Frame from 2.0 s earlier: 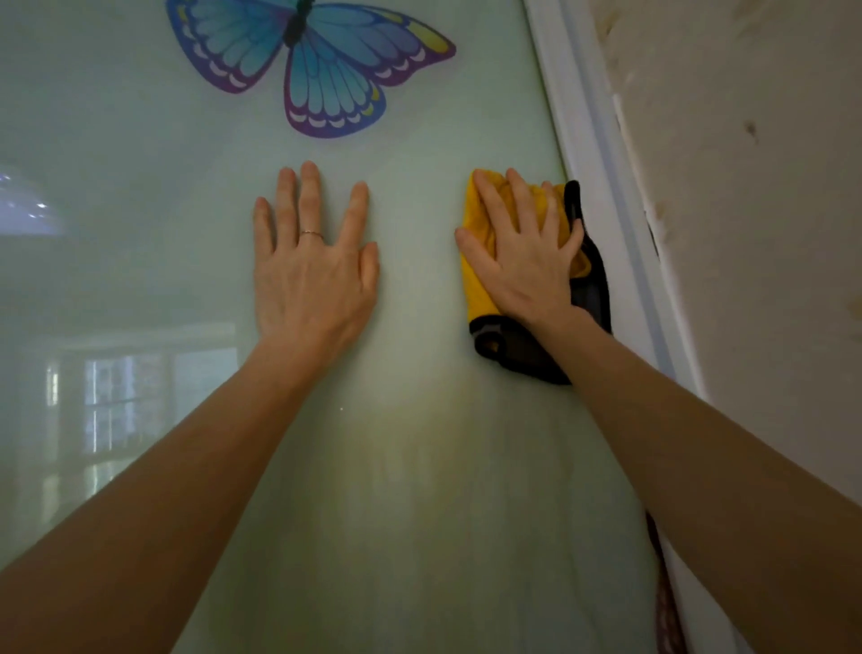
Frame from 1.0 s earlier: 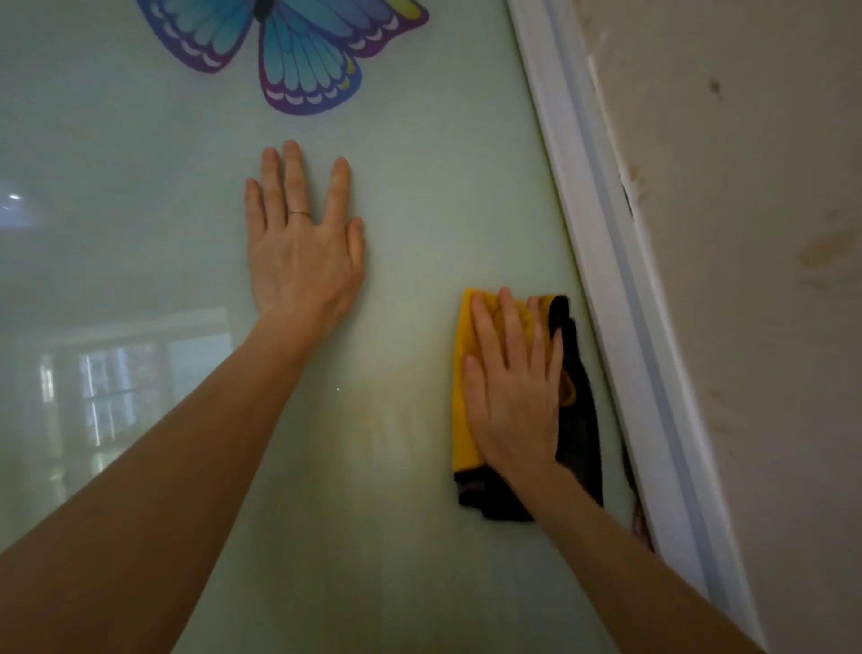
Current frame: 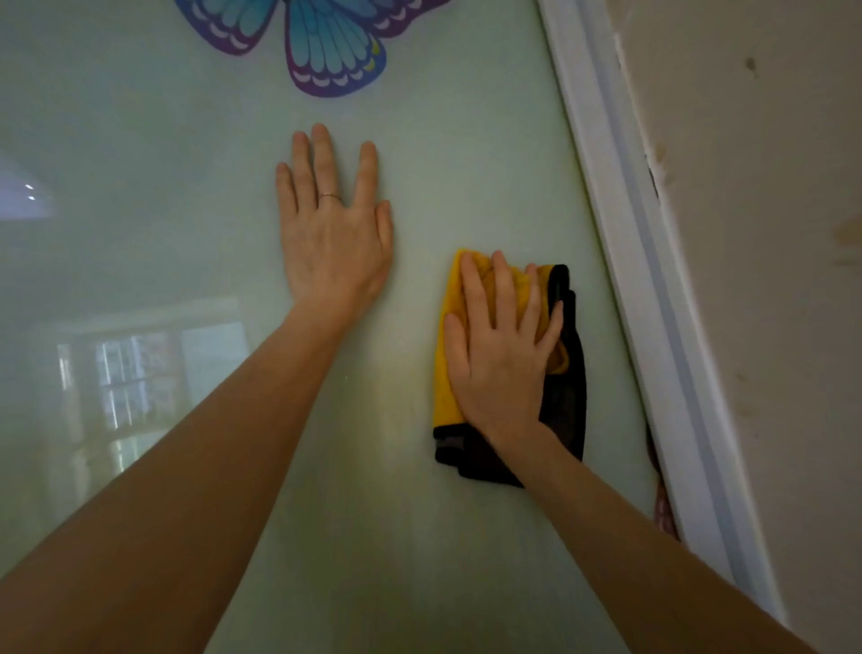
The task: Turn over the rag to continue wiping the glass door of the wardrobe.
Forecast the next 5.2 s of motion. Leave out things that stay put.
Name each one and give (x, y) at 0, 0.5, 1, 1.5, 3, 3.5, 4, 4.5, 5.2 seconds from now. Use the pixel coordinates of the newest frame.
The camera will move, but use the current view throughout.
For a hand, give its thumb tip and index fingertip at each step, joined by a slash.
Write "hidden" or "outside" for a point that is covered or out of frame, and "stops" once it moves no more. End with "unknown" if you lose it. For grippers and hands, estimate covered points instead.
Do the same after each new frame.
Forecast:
yellow and black rag: (509, 367) (482, 368) (452, 382) (464, 361) (553, 392) (575, 426) (543, 412) (517, 398) (508, 356)
left hand: (378, 200)/(359, 139) (370, 209)/(357, 155) (310, 242)/(323, 182) (294, 248)/(320, 187) (393, 267)/(388, 217) (396, 270)/(389, 215) (394, 270)/(389, 216) (399, 271)/(391, 216) (380, 270)/(386, 217)
right hand: (457, 310)/(475, 260) (425, 313)/(440, 260) (395, 326)/(411, 272) (403, 312)/(418, 256) (492, 348)/(498, 295) (511, 388)/(513, 331) (477, 367)/(488, 307) (454, 355)/(469, 296) (455, 306)/(475, 253)

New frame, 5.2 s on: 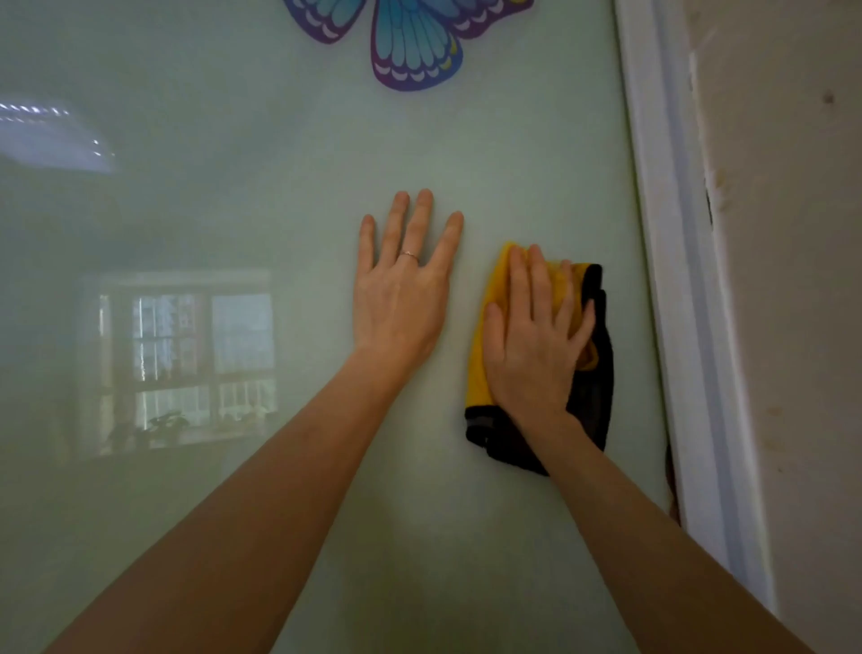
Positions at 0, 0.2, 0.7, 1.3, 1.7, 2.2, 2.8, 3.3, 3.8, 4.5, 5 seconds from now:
yellow and black rag: (541, 357) (527, 370) (515, 344) (383, 423) (341, 443) (386, 406) (383, 361) (395, 328) (372, 306) (239, 341) (198, 370)
left hand: (430, 260)/(443, 211) (436, 261)/(444, 212) (409, 256)/(408, 203) (316, 239)/(318, 181) (283, 249)/(285, 188) (281, 242)/(286, 188) (275, 241)/(282, 188) (274, 240)/(282, 191) (192, 235)/(187, 173) (93, 267)/(88, 205) outside
right hand: (497, 303)/(523, 255) (485, 311)/(516, 265) (474, 278)/(505, 233) (317, 372)/(337, 308) (282, 385)/(311, 323) (338, 346)/(367, 288) (315, 314)/(324, 251) (327, 279)/(336, 220) (305, 250)/(323, 191) (133, 305)/(134, 237) (98, 323)/(107, 250)

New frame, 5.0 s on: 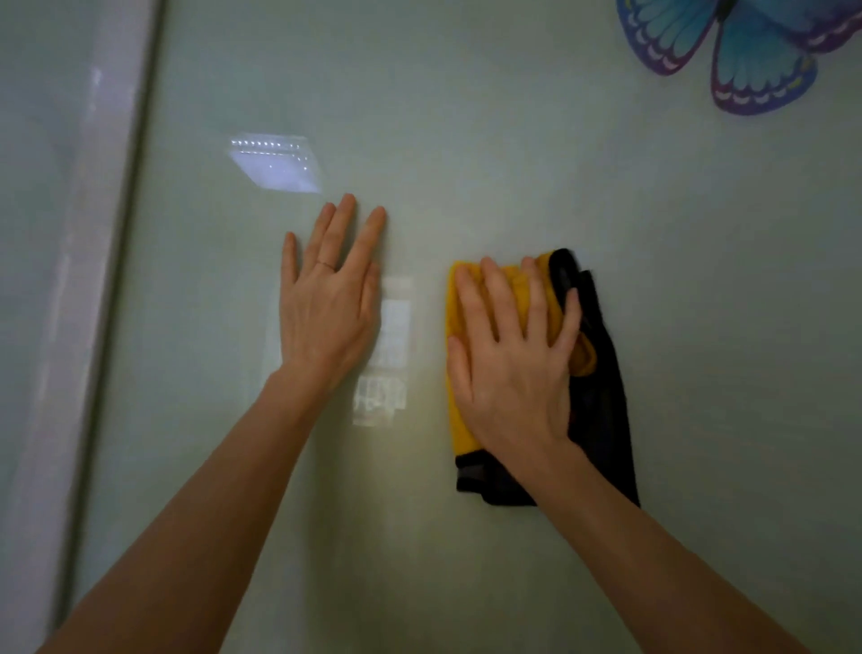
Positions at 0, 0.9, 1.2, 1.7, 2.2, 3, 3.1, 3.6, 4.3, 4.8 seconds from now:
yellow and black rag: (539, 379) (541, 357) (518, 452) (523, 502) (504, 439) (470, 378) (448, 415) (389, 432) (351, 475) (326, 489)
left hand: (365, 260)/(369, 208) (358, 267)/(366, 210) (358, 267)/(366, 213) (358, 267)/(366, 212) (357, 267)/(366, 211) (330, 294)/(348, 240) (320, 308)/(335, 251) (272, 339)/(281, 286) (223, 376)/(236, 323) (192, 389)/(210, 337)
right hand: (462, 328)/(475, 267) (463, 312)/(473, 252) (429, 432)/(407, 374) (433, 483)/(406, 422) (429, 415)/(412, 358) (396, 344)/(395, 286) (370, 391)/(359, 333) (307, 406)/(301, 347) (268, 450)/(257, 391) (243, 468)/(234, 407)

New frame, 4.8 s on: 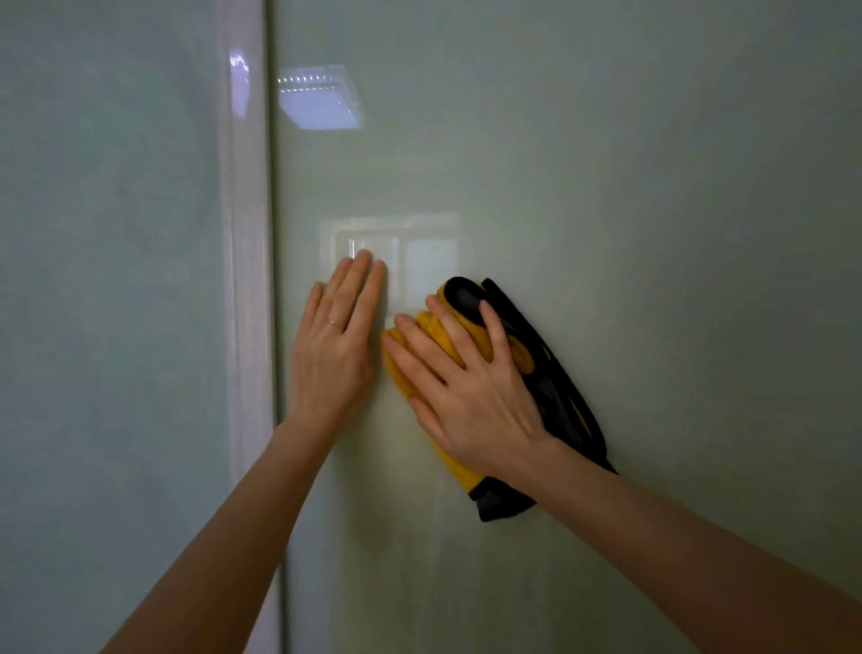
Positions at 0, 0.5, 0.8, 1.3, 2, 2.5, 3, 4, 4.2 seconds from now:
yellow and black rag: (494, 396) (444, 405) (426, 338) (411, 356) (341, 326) (353, 391) (360, 461) (372, 453) (404, 463)
left hand: (359, 313)/(366, 264) (299, 345)/(306, 299) (278, 350)/(293, 302) (277, 351)/(283, 302) (242, 371)/(222, 315) (253, 380)/(251, 334) (281, 391)/(281, 345) (294, 389)/(293, 347) (275, 394)/(289, 348)
right hand: (416, 380)/(400, 327) (367, 397)/(348, 346) (348, 320)/(338, 269) (333, 334)/(324, 286) (280, 297)/(252, 258) (280, 366)/(269, 323) (301, 423)/(304, 377) (329, 404)/(339, 361) (364, 419)/(364, 372)

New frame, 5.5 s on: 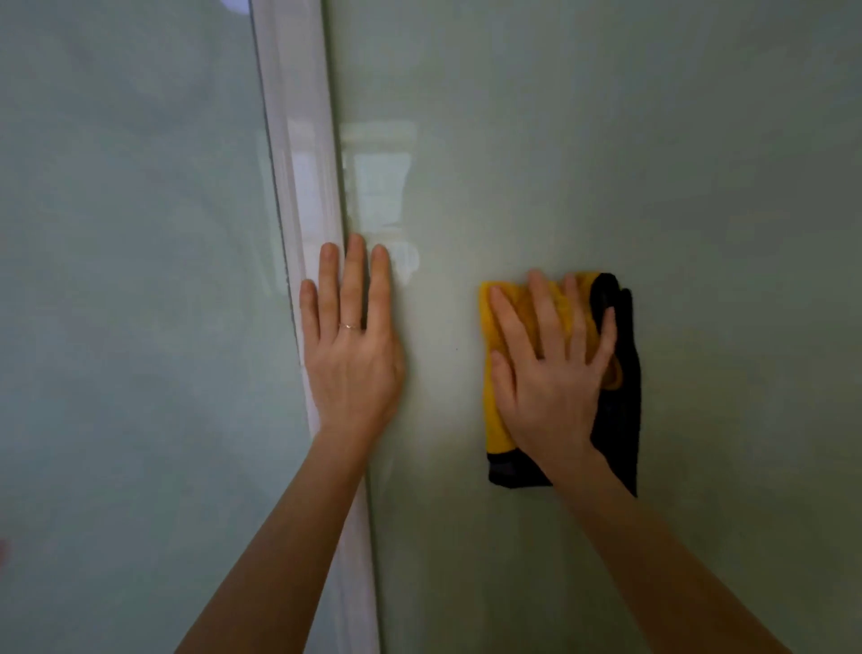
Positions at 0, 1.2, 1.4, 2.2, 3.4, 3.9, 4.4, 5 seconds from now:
yellow and black rag: (562, 380) (590, 384) (603, 321) (576, 360) (728, 311) (714, 396) (726, 365) (745, 383)
left hand: (355, 312)/(364, 249) (363, 307)/(363, 247) (360, 308)/(362, 248) (378, 309)/(372, 247) (540, 313)/(558, 248) (537, 315)/(556, 249) (533, 318)/(554, 250) (539, 321)/(552, 248)
right hand: (502, 338)/(507, 284) (523, 345)/(524, 290) (557, 269)/(587, 212) (510, 319)/(518, 260) (660, 255)/(704, 197) (629, 381)/(641, 326) (644, 343)/(662, 287) (656, 364)/(667, 310)

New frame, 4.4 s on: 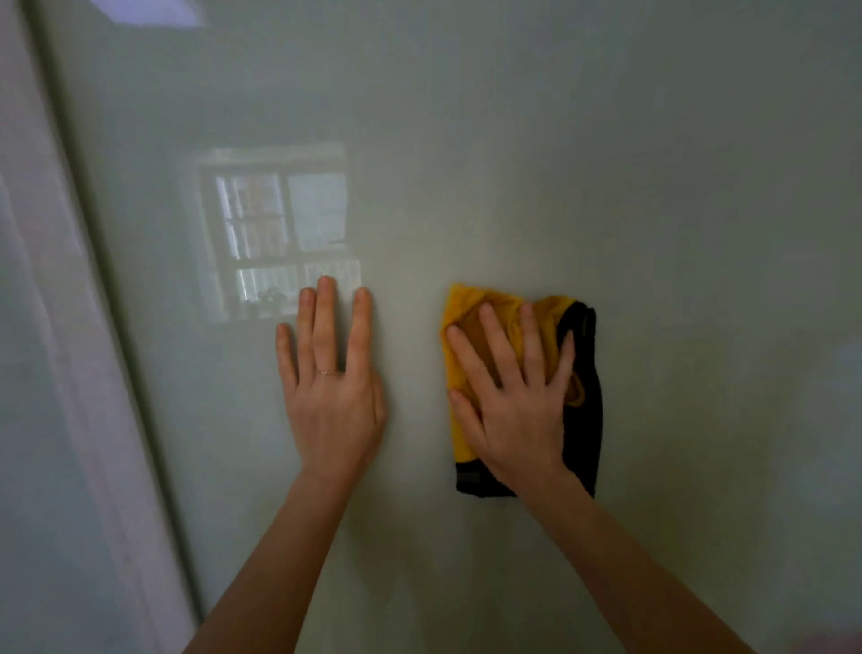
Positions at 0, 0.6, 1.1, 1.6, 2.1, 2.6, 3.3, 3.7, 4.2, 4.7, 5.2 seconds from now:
yellow and black rag: (523, 391) (544, 407) (584, 362) (632, 337) (663, 326) (673, 360) (659, 340) (707, 392) (737, 384) (782, 357) (790, 335)
left hand: (341, 358)/(346, 290) (346, 361)/(342, 289) (484, 318)/(484, 268) (498, 318)/(505, 261) (495, 326)/(506, 264) (497, 326)/(504, 268) (500, 325)/(507, 268) (513, 330)/(505, 267) (628, 304)/(621, 255) (647, 314)/(652, 262) (671, 303)/(663, 254)
right hand: (454, 375)/(461, 319) (473, 393)/(472, 341) (519, 340)/(524, 289) (572, 308)/(589, 257) (604, 291)/(626, 241) (609, 338)/(620, 293) (607, 297)/(634, 247) (632, 385)/(624, 346) (660, 378)/(647, 346) (708, 350)/(701, 318) (716, 319)/(720, 279)

